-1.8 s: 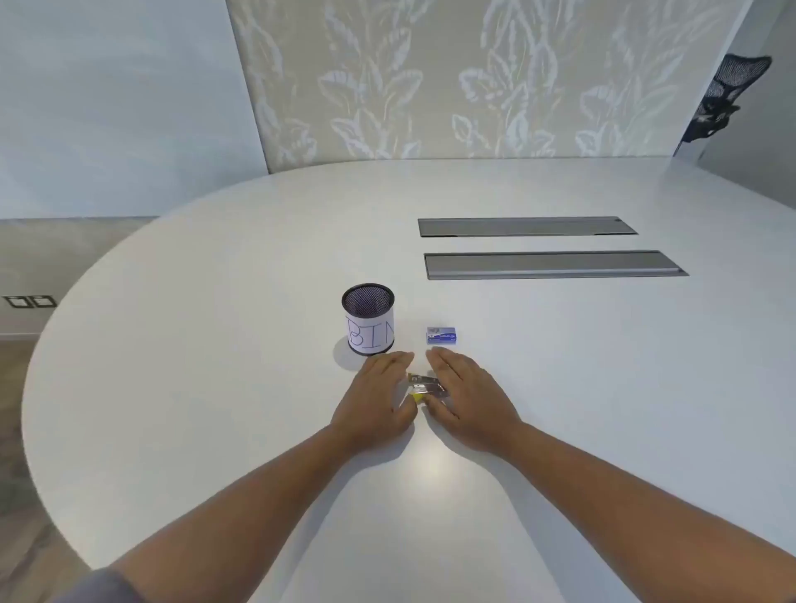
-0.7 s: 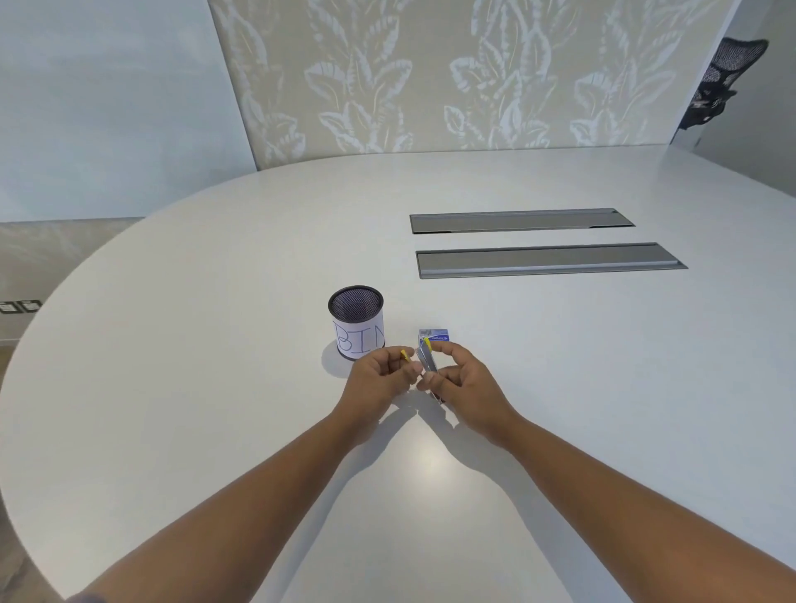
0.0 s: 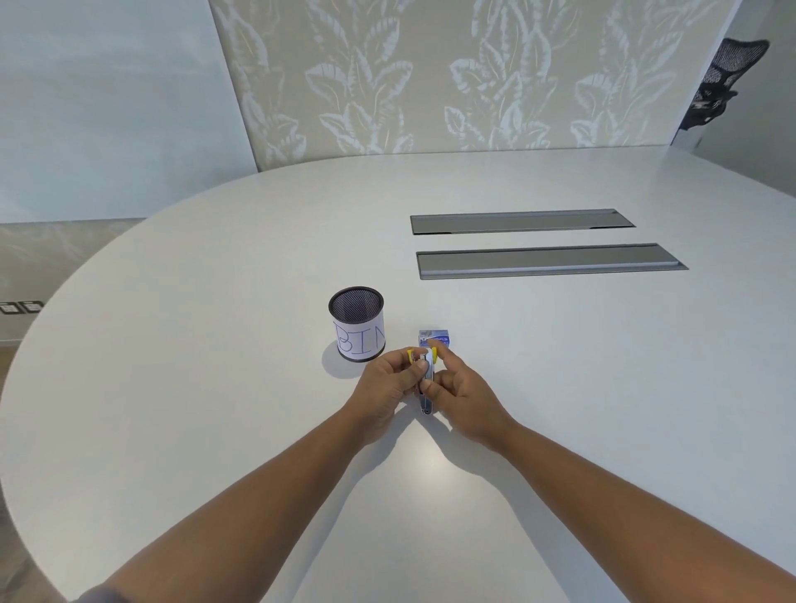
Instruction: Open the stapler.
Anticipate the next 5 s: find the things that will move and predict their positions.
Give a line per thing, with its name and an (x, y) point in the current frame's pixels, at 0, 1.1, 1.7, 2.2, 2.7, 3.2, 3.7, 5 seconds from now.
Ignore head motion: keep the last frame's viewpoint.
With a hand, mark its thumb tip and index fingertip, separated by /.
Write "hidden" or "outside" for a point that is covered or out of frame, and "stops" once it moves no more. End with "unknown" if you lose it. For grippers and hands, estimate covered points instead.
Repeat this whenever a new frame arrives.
left hand: (426, 364)/(434, 357) (419, 384)/(428, 357) (404, 393)/(416, 364) (406, 381)/(403, 401) stops
right hand: (424, 379)/(432, 339) (416, 386)/(408, 364) (402, 367)/(420, 367) (408, 386)/(419, 373) (407, 391)/(425, 395) (409, 390)/(416, 382) (403, 390)/(418, 377) (403, 390)/(416, 383)

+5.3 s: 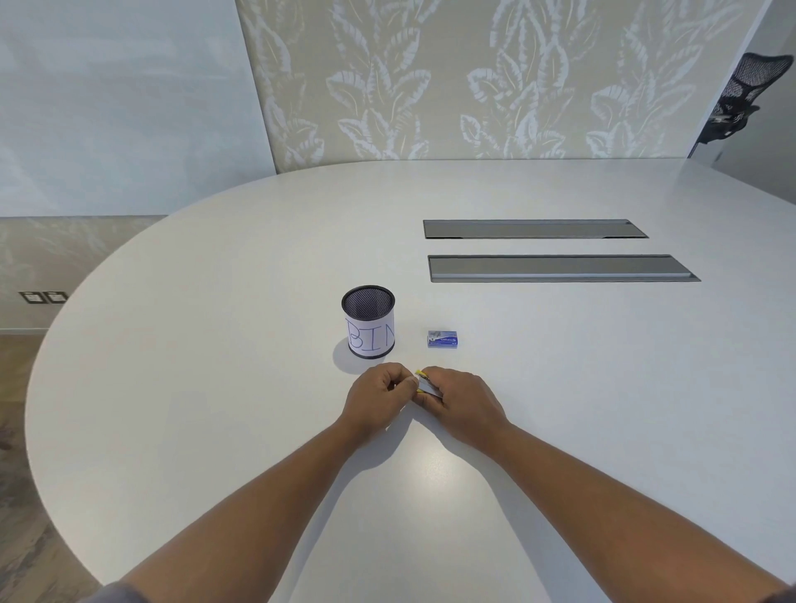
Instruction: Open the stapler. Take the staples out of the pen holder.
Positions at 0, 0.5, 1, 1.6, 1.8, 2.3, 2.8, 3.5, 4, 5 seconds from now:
left hand: (411, 379)/(412, 394) (410, 381)/(412, 395) (411, 380)/(411, 395) (410, 381)/(411, 394) (412, 380)/(411, 395) (411, 380)/(410, 395) (410, 375)/(410, 393) (445, 400)/(418, 401) (439, 394)/(405, 405) (442, 391)/(402, 406)
right hand: (411, 387)/(434, 394) (410, 390)/(421, 371) (410, 387)/(434, 395) (409, 388)/(427, 387) (410, 387)/(435, 396) (409, 387)/(432, 394) (415, 390)/(426, 364) (429, 358)/(420, 365) (444, 357)/(426, 361) (442, 368)/(428, 360)

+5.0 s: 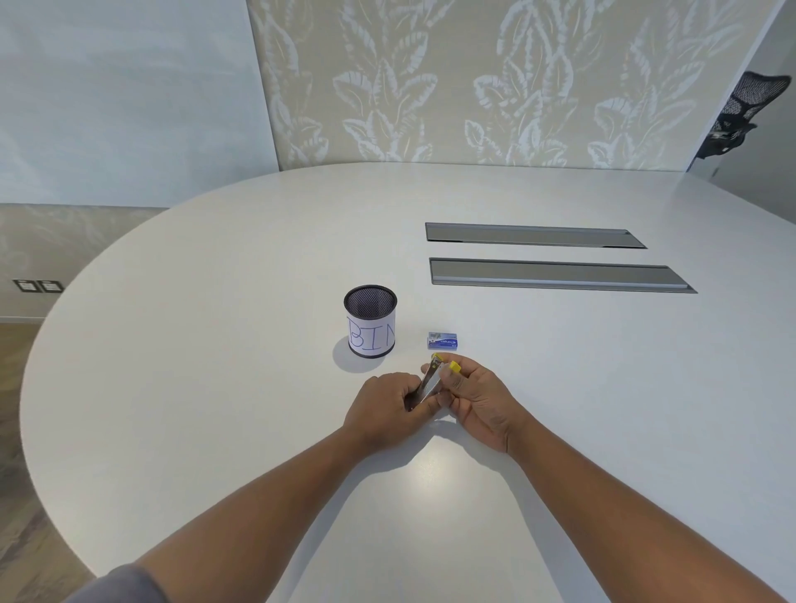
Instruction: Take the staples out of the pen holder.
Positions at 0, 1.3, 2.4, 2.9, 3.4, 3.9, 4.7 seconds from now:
yellow and metal stapler: (428, 380) (434, 389) (427, 387) (423, 388) (436, 372) (420, 394) (431, 409)
left hand: (441, 392)/(401, 406) (420, 380)/(419, 378) (427, 364)/(429, 360) (438, 366)/(437, 371) (429, 374)/(436, 374) (409, 350)/(422, 353) (417, 356)/(425, 361)
right hand: (442, 370)/(428, 361) (428, 388)/(426, 365) (423, 392)/(432, 360) (427, 382)/(434, 367) (436, 375)/(440, 376) (448, 394)/(452, 384) (423, 422)/(431, 362)

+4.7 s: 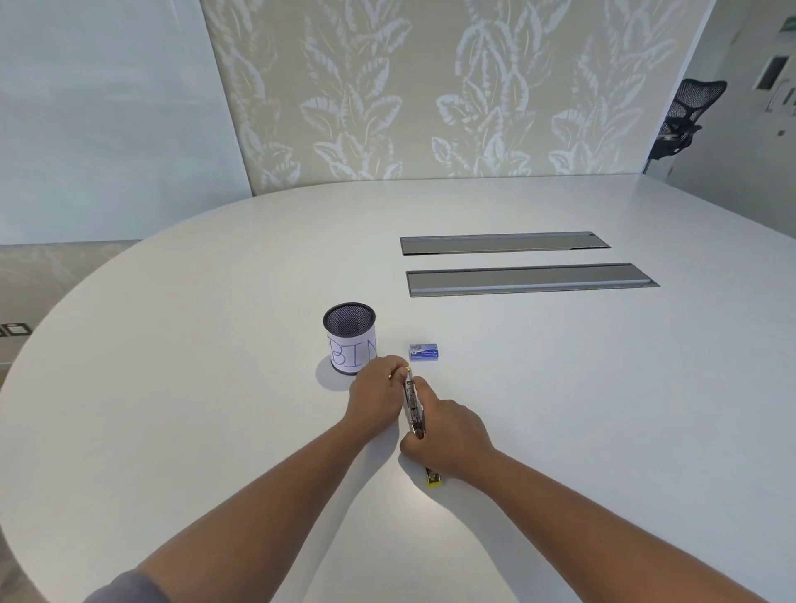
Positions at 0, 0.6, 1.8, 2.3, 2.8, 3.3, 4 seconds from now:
yellow and metal stapler: (417, 420) (418, 432) (424, 447) (428, 445) (422, 440) stops
left hand: (399, 369)/(407, 373) (401, 385)/(404, 372) (409, 388)/(413, 382) (413, 385)/(414, 381) (407, 382)/(411, 387) (412, 389)/(407, 377) (416, 389)/(413, 388)
right hand: (409, 433)/(414, 373) (406, 432)/(404, 386) (407, 426)/(418, 405) (411, 428)/(421, 409) (417, 429)/(424, 414) stops

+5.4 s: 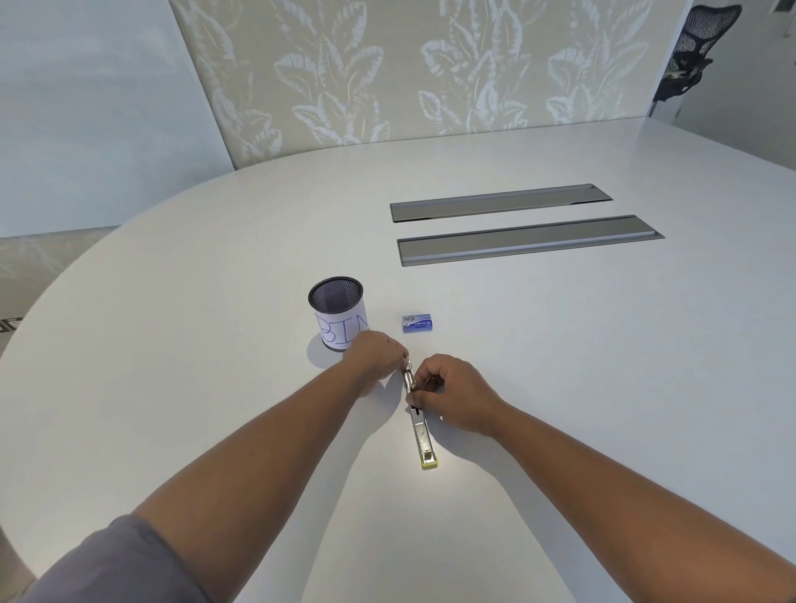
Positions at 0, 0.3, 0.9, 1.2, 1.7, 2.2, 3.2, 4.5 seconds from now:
left hand: (399, 360)/(407, 355) (406, 373)/(405, 357) (411, 375)/(409, 369) (403, 371)/(410, 370) (399, 369)/(401, 369) (405, 383)/(408, 372) (405, 385)/(406, 382) (385, 345)/(394, 340)

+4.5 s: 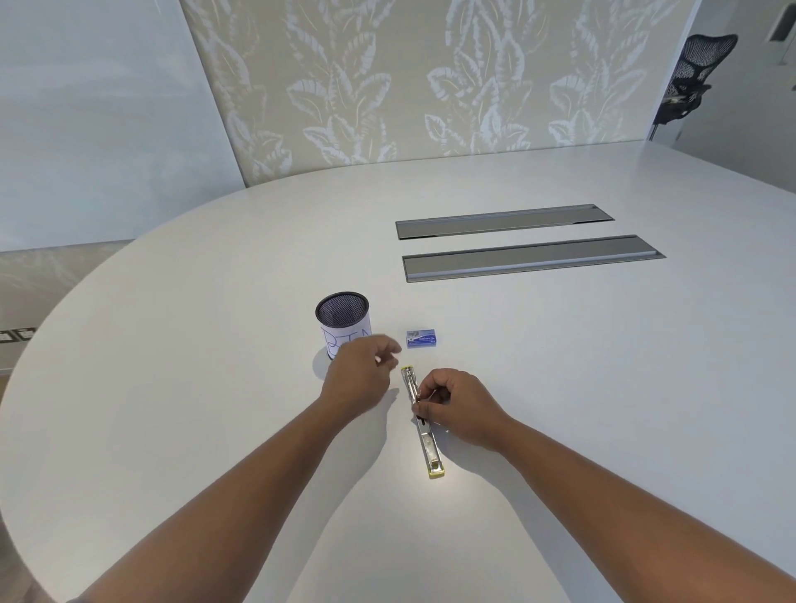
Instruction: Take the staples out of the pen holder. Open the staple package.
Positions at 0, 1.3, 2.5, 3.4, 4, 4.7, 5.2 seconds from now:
strip of metal staples: (378, 361) hidden hidden (347, 328) (347, 328) (347, 328) hidden
left hand: (390, 359)/(398, 354) (355, 301)/(364, 295) (410, 346)/(412, 332) (430, 342)/(422, 341) (429, 344)/(424, 337) stops
right hand: (417, 409)/(422, 402) (417, 409)/(422, 403) (440, 364)/(435, 359) (430, 341)/(429, 326) (443, 342)/(437, 332) (450, 337)/(443, 335) (442, 333)/(435, 327)

